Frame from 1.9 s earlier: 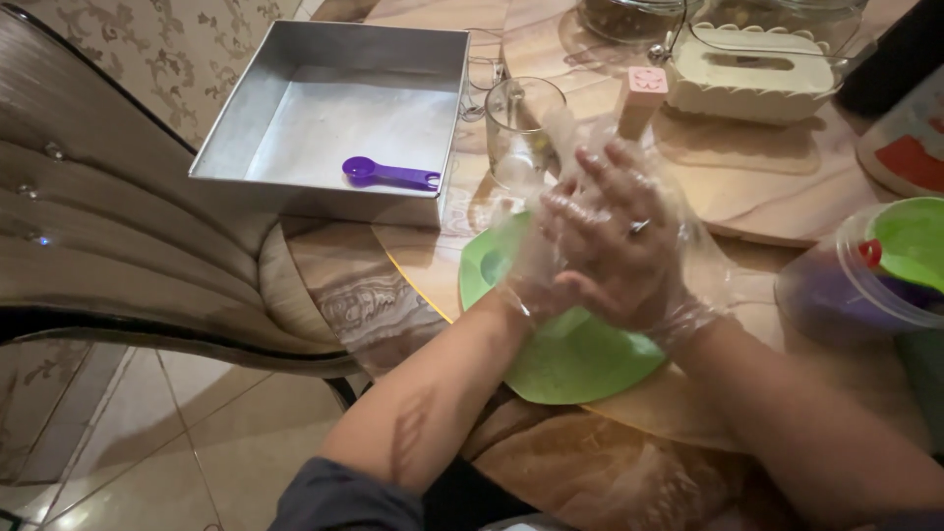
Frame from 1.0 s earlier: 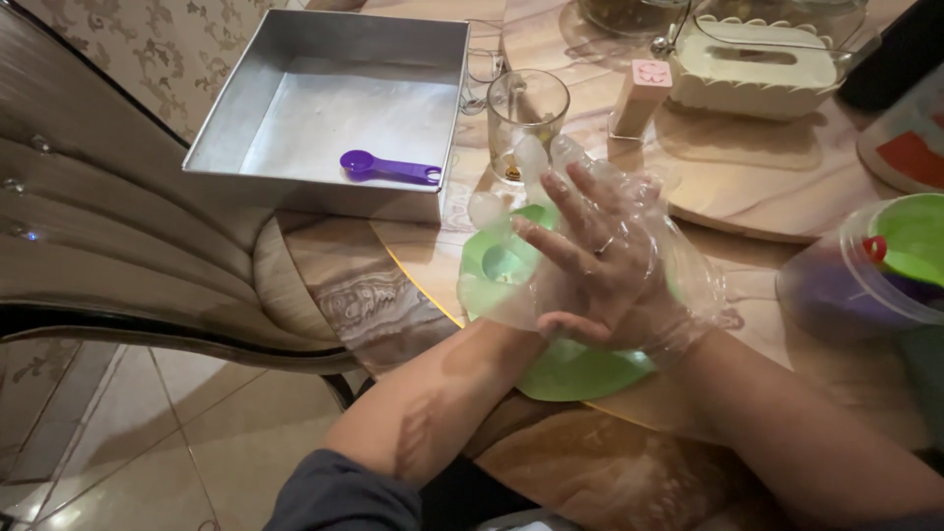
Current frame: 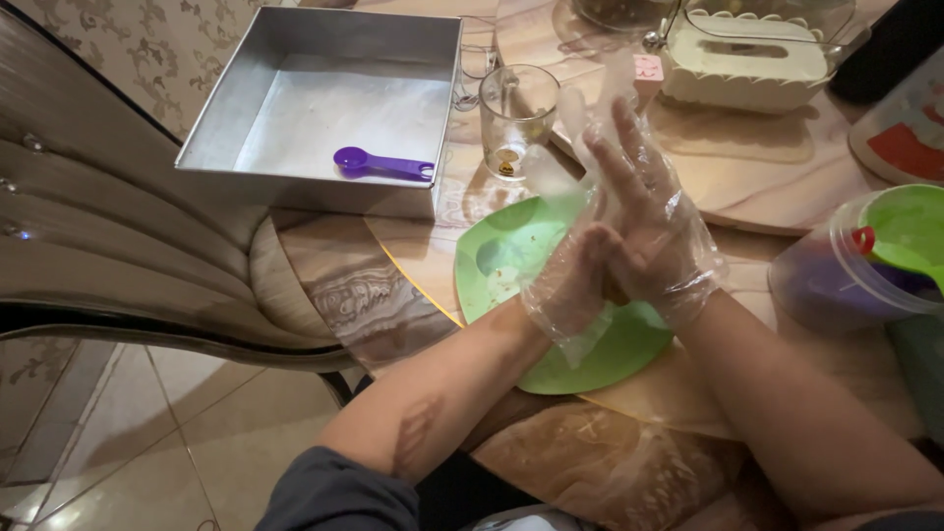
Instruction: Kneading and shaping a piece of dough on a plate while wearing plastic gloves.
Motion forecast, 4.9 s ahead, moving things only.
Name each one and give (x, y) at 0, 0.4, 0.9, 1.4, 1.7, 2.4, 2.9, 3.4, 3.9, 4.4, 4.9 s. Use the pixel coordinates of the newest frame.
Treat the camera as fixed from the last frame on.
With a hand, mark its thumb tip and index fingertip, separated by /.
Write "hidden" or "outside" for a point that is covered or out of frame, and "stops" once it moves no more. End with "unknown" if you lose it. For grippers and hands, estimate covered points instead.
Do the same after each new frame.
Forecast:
brown piece of dough: hidden (619, 275) (622, 257) (625, 248) (626, 244) (630, 233) (615, 232) (587, 189) (646, 158) (629, 204) (626, 230)
left hand: (584, 230)/(626, 194) (595, 197)/(629, 246) (599, 182)/(657, 188) (604, 186)/(661, 188) (603, 189)/(645, 192) (613, 188)/(634, 179) (574, 164)/(643, 183) (573, 156)/(596, 134) (579, 149)/(614, 142) (620, 184)/(626, 175) (621, 205)/(642, 190)
right hand: (585, 230)/(581, 134) (597, 197)/(608, 117) (613, 177)/(625, 95) (623, 160)/(631, 92) (631, 154)/(636, 89) (651, 146)/(657, 82) (657, 129)/(685, 73) (578, 221)/(591, 194) (672, 124)/(651, 128) (608, 180)/(603, 172) (626, 183)/(636, 174)

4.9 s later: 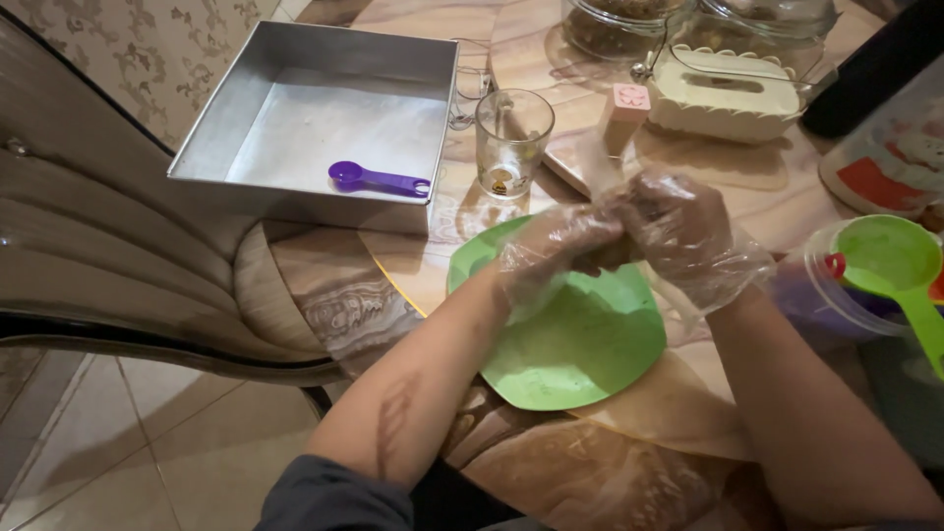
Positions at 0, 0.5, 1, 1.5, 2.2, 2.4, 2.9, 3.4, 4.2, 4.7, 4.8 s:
brown piece of dough: (612, 251) (599, 203) (599, 180) (584, 237) (583, 236) (577, 223) (560, 218) (553, 240) (551, 262) (559, 253) (560, 248)
left hand: (608, 226)/(627, 213) (600, 229)/(598, 196) (605, 197)/(601, 178) (602, 210)/(613, 200) (550, 203)/(577, 207) (573, 189)/(571, 190) (569, 170)/(562, 184) (560, 171)/(541, 157) (555, 189)/(545, 204) (561, 169)/(541, 205) (559, 168)/(544, 206)
right hand: (612, 206)/(622, 198) (624, 183)/(619, 181) (616, 175)/(618, 184) (587, 213)/(589, 206) (614, 200)/(591, 196) (607, 200)/(582, 190) (633, 176)/(581, 210) (582, 207)/(565, 239) (546, 244)/(550, 260) (589, 200)/(573, 205) (575, 206)/(568, 200)

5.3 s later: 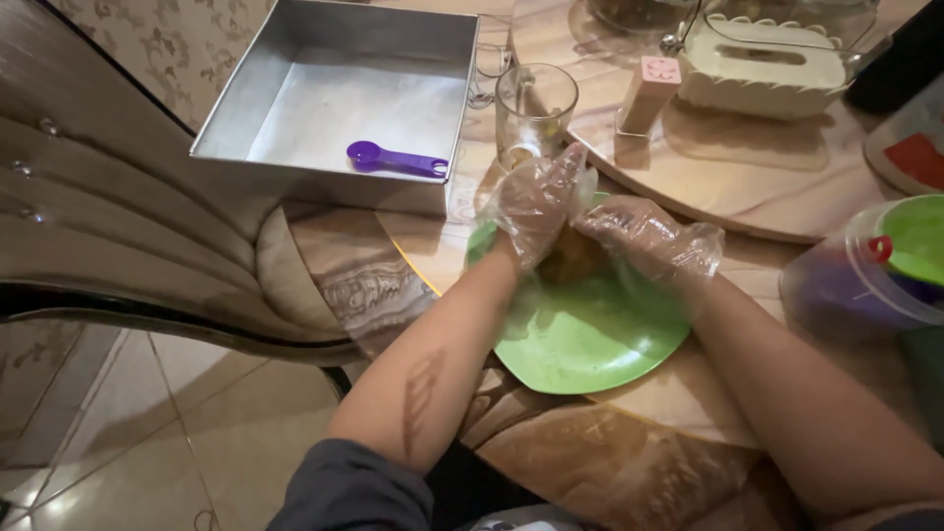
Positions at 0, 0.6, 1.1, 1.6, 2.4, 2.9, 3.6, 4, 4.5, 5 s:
brown piece of dough: (572, 251) (572, 253) (571, 250) (574, 240) (566, 239) (568, 238) (565, 234) (570, 225) (583, 221) (596, 202)
left hand: (578, 165)/(579, 149) (599, 155)/(569, 194) (574, 148)/(552, 177) (566, 146)/(554, 161) (563, 135)/(541, 170) (561, 135)/(544, 171) (554, 145)/(541, 170) (563, 133)/(560, 160) (606, 225)/(598, 183) (594, 219)/(599, 173)
right hand: (551, 231)/(557, 232) (583, 219)/(576, 238) (564, 229)/(590, 264) (586, 211)/(581, 225) (577, 218)/(581, 217) (574, 215)/(584, 209) (588, 216)/(590, 205) (598, 200)/(594, 208) (610, 181)/(619, 186) (654, 144)/(663, 187)

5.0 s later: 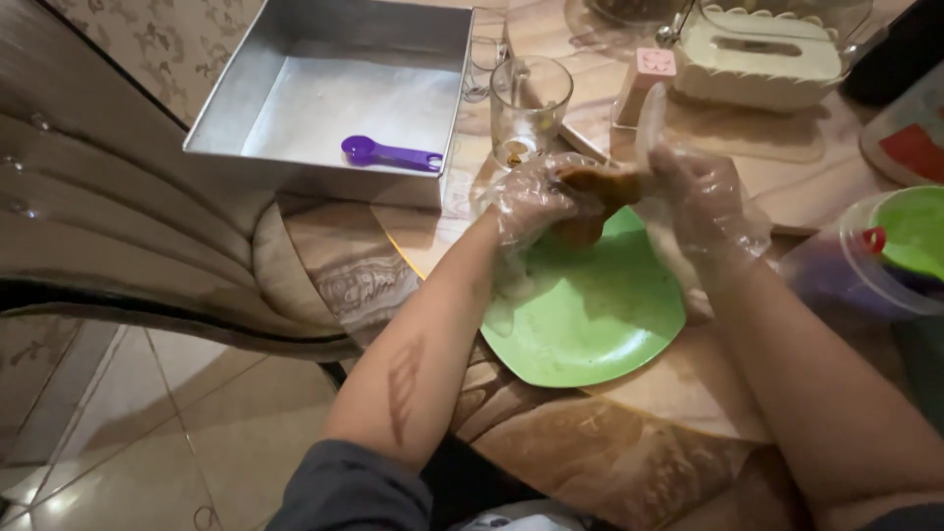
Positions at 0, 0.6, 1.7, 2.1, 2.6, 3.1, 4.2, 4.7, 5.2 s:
brown piece of dough: (593, 199) (588, 198) (626, 197) (612, 200) (623, 216) (573, 216) stops
left hand: (591, 216)/(597, 170) (588, 191)/(608, 160) (566, 169)/(580, 117) (583, 155)/(568, 95) (538, 135)/(503, 70) (543, 134)/(526, 113) (621, 179)/(534, 63) (706, 325)/(762, 238) (691, 268)/(703, 285)
right hand: (652, 142)/(661, 185) (585, 204)/(589, 201) (625, 169)/(615, 165) (619, 183)/(617, 162) (618, 186)/(605, 198) (593, 213)/(604, 149) (517, 377)/(523, 384) (702, 213)/(749, 129) (701, 234)/(765, 128)

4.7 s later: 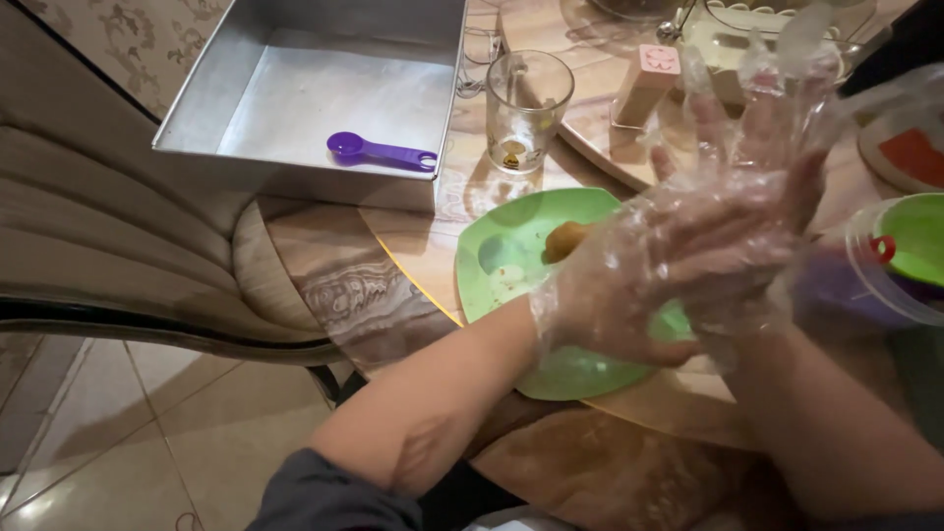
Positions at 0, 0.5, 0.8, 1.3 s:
left hand: (709, 336)/(773, 254) (697, 283)/(711, 302) (716, 330)/(735, 347) (760, 450)/(781, 448)
right hand: (717, 232)/(772, 148) (715, 255)/(795, 150) (752, 125)/(747, 64) (678, 127)/(654, 84)

